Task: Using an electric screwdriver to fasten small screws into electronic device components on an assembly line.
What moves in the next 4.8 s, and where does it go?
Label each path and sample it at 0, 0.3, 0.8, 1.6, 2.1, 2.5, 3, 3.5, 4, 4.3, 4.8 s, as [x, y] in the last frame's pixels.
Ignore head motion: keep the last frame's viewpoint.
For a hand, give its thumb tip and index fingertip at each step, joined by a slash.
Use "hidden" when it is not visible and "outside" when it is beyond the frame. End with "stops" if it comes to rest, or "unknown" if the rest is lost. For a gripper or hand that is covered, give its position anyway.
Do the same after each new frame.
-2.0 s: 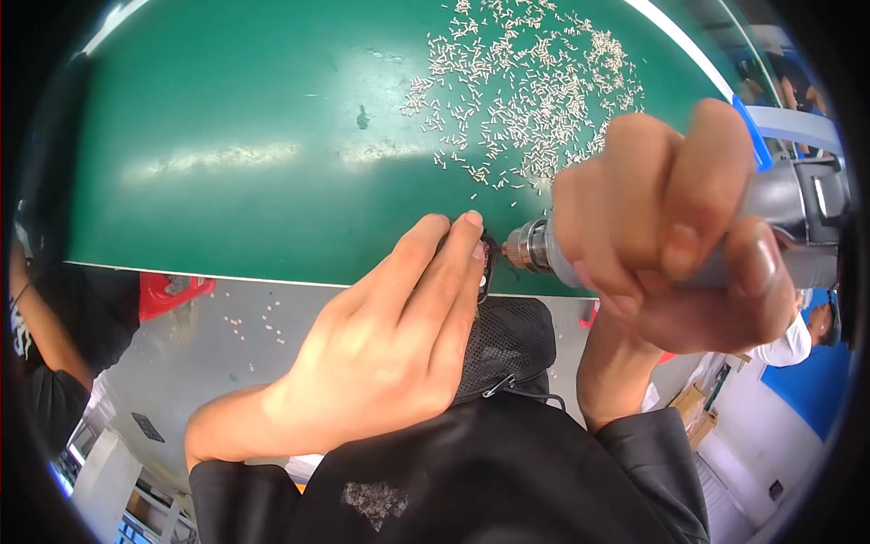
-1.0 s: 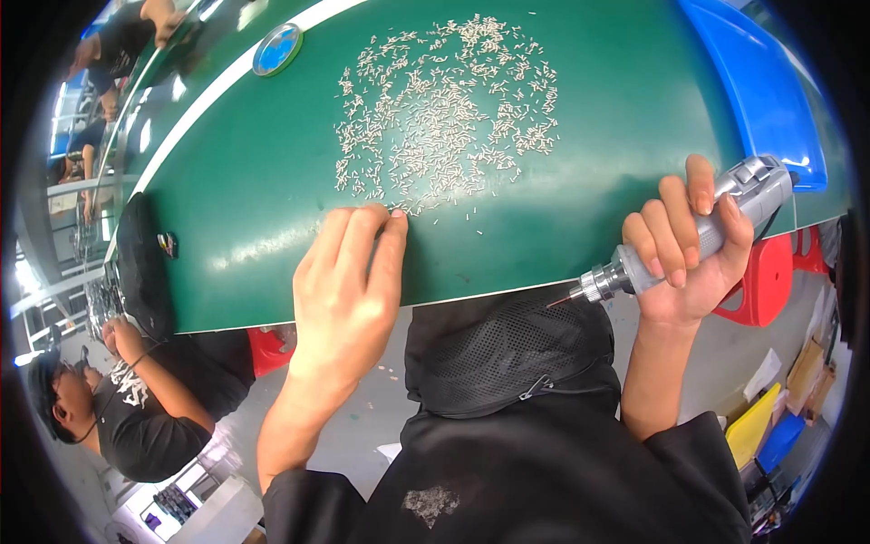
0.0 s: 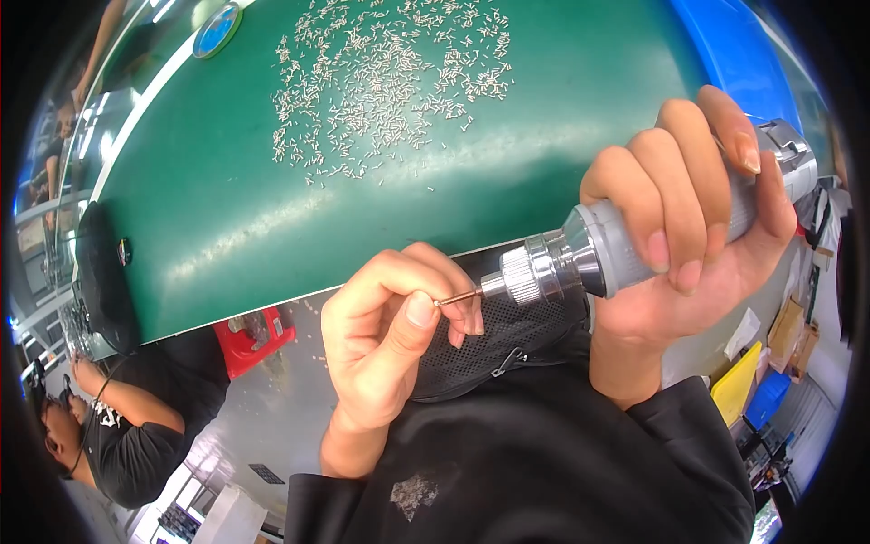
grey electric screwdriver: [666, 228] [677, 248] [692, 191] [696, 195] [689, 189] [630, 267] [513, 304] [523, 247] [411, 201] [349, 223] [290, 242]
black device with red circuit board: hidden hidden hidden outside [344, 39] [378, 267] [413, 275] [403, 274] [386, 268] [380, 275] [395, 269]
small silver screw: [438, 303] [454, 309] [506, 264] hidden hidden hidden hidden [369, 303] [337, 261] hidden hidden
left hand: [425, 302]/[450, 307] [448, 304]/[456, 313] [405, 235]/[405, 228] outside [296, 2]/outside [366, 309]/[359, 252] [393, 298]/[384, 264] [382, 320]/[367, 276] [373, 298]/[362, 261] [386, 317]/[364, 269] [380, 312]/[366, 268]
right hand: [771, 170]/[745, 174] [787, 202]/[760, 204] [738, 150]/[718, 158] [705, 172]/[689, 179] [709, 149]/[698, 159] [669, 250]/[641, 252] [482, 310]/[457, 318] [742, 164]/[581, 197] [443, 39]/[379, 132] [294, 99]/[323, 196] [248, 213]/[284, 243]

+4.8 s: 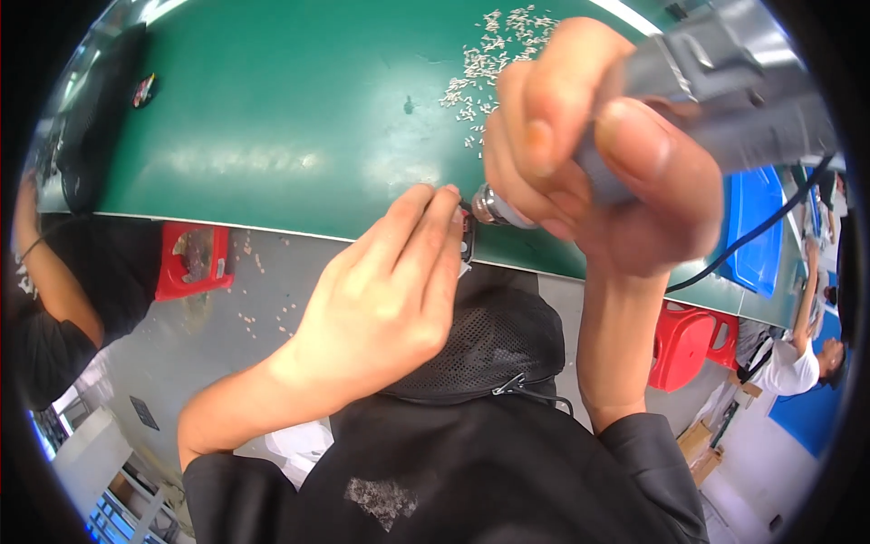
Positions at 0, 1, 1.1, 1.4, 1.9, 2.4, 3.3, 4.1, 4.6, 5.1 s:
grey electric screwdriver: [625, 143] [706, 289] [712, 288] [720, 286] [729, 286] [726, 276] [709, 274] [606, 296] [580, 288] [656, 209]
black device with red circuit board: [465, 234] [191, 77] stops
black device with red circuit board: [721, 60] [721, 60] [721, 60] [721, 60] [721, 60] [721, 60] outside [450, 218] [461, 228] [474, 230]
small silver screw: hidden hidden hidden [581, 270] [636, 259] hidden hidden hidden hidden [487, 209]
left hand: [420, 271]/[439, 218] [436, 127]/[420, 136] [487, 174]/[469, 196] [585, 260]/[579, 278] [590, 268]/[576, 279] [604, 259]/[621, 235] outside [413, 237]/[439, 193] [418, 258]/[437, 206] [420, 257]/[449, 217]
right hand: [647, 100]/[555, 133] [741, 275]/[723, 286] [752, 271]/[735, 283] [782, 277]/[770, 277] [786, 283]/[773, 285] [750, 272]/[739, 274] [719, 267]/[704, 269] [598, 286]/[568, 297] [581, 277]/[551, 276] [771, 183]/[721, 176]

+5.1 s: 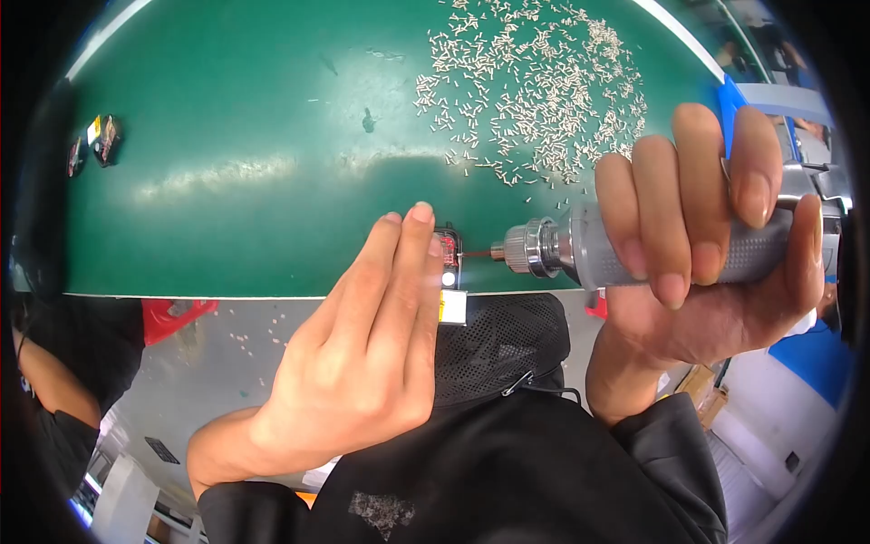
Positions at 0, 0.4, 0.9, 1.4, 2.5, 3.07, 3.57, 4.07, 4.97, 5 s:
grey electric screwdriver: [680, 242] [639, 207] [741, 158] [714, 274] [744, 303] [750, 296] [732, 263] [720, 257] [716, 271] [714, 273]
black device with red circuit board: [449, 261] [429, 256] [445, 269] [139, 68] stops
black device with red circuit board: [748, 30] [748, 30] [748, 30] [748, 30] [748, 30] [748, 30] [748, 30] [748, 30] [664, 20] [667, 52]
small silver screw: [462, 254] [432, 237] hidden hidden hidden hidden hidden hidden hidden hidden
small silver screw: hidden hidden hidden hidden [590, 316] [671, 300] hidden hidden hidden hidden
left hand: [391, 294]/[416, 247] [391, 285]/[412, 241] [391, 314]/[416, 247] [353, 141]/[374, 99] [591, 311]/[588, 306] [587, 289]/[582, 291] [613, 256]/[610, 264] outside [502, 33]/outside [473, 91]/[537, 20]
right hand: [815, 225]/[767, 214] [808, 158]/[715, 184] [734, 116]/[570, 174] [750, 258]/[728, 270] [801, 289]/[793, 300] [798, 284]/[787, 298] [748, 251]/[739, 256] [730, 249]/[719, 247] [732, 252]/[720, 254] [731, 254]/[717, 259]

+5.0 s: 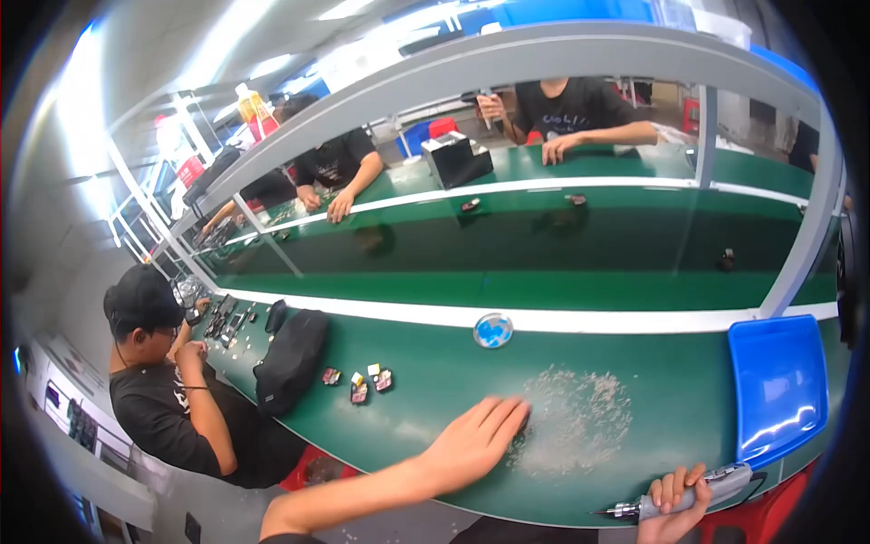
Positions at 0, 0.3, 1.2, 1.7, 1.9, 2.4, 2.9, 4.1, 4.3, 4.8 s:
grey electric screwdriver: [682, 495] [576, 515] [558, 498] [531, 484] [510, 480] [556, 465] [663, 498] [636, 506] [633, 509] [658, 493]
black device with red circuit board: [522, 420] [476, 489] [483, 501] [484, 501] [483, 503] [480, 497] [399, 387] stops
small silver screw: hidden hidden [487, 505] [478, 488] hidden hidden hidden hidden hidden hidden
left hand: [502, 429]/[527, 396] [453, 504]/[472, 477] [456, 514]/[473, 493] [461, 514]/[480, 494] [461, 515]/[475, 495] [446, 501]/[468, 476] [487, 404]/[497, 392] [529, 508]/[537, 511] [530, 511]/[535, 515] [542, 509]/[540, 512]
right hand: [700, 475]/[686, 484] [587, 507]/[577, 512] [603, 473]/[567, 487] [566, 459]/[536, 473] [525, 463]/[514, 477] [555, 464]/[536, 473] [691, 479]/[672, 491] [690, 481]/[672, 492] [687, 485]/[670, 495] [695, 482]/[673, 493]

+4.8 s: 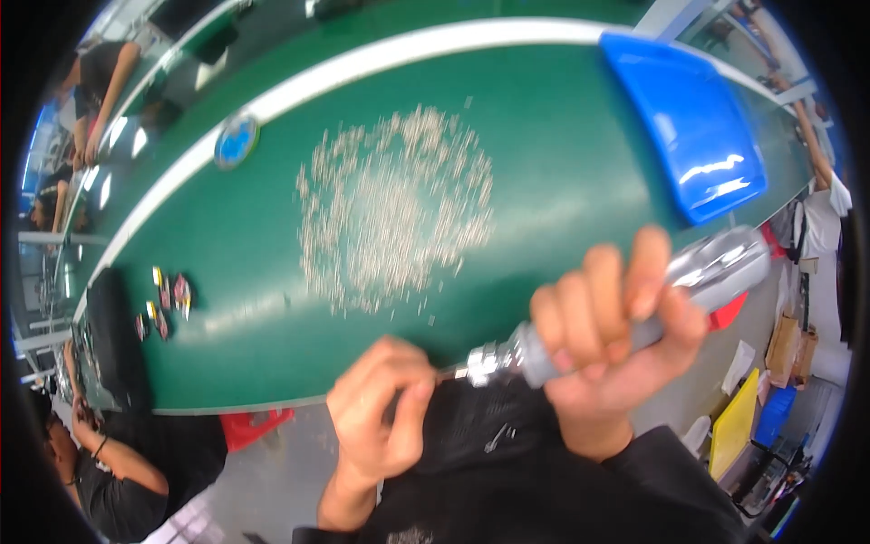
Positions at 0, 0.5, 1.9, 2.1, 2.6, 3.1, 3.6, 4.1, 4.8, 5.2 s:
grey electric screwdriver: [618, 318] [644, 276] [620, 279] [520, 349] [411, 402] [420, 364] [347, 338] [276, 340] [591, 227] [636, 191]
black device with red circuit board: outside outside [320, 342] [314, 365] [312, 379] [312, 382] [315, 375] [311, 382] [188, 379] [120, 370]
small silver screw: hidden hidden hidden [390, 434] [361, 412] [332, 386] [300, 368] hidden hidden hidden
left hand: [425, 375]/[424, 381] [476, 324]/[476, 320] [308, 366]/[311, 319] [333, 385]/[327, 344] [335, 384]/[326, 359] [338, 396]/[329, 362] [340, 399]/[330, 361] [339, 399]/[330, 363] [227, 325]/[183, 283] [494, 202]/outside
right hand: [688, 288]/[650, 313] [655, 252]/[638, 269] [640, 256]/[624, 270] [552, 323]/[539, 341] [379, 399]/[380, 395] [469, 307]/[422, 339] [349, 263]/[323, 317] [254, 330]/[286, 349] [628, 171]/[610, 196] [650, 140]/[635, 145]

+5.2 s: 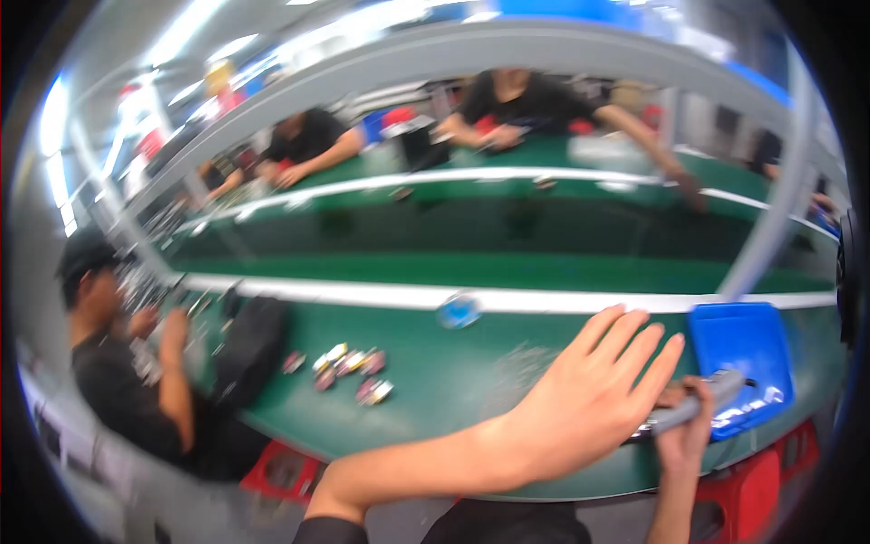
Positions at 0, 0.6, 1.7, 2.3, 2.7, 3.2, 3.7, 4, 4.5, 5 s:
grey electric screwdriver: [682, 408] [660, 284] [649, 305] [646, 307] [647, 308] [648, 308] [654, 299] [651, 296] [652, 298] [655, 304]
left hand: [623, 394]/[660, 337] [636, 517]/[663, 487] [462, 437]/[467, 406] outside/[617, 524] outside outside [593, 288]/[594, 276] [586, 280]/[587, 274] [583, 279]/[579, 280] [582, 286]/[579, 287]
right hand: [697, 376]/[688, 380] [665, 262]/[658, 269] [656, 283]/[649, 286] [653, 283]/[647, 290] [655, 284]/[650, 291] [652, 284]/[645, 291] [658, 277]/[649, 280] [651, 275]/[642, 280] [652, 278]/[646, 280] [656, 282]/[649, 285]

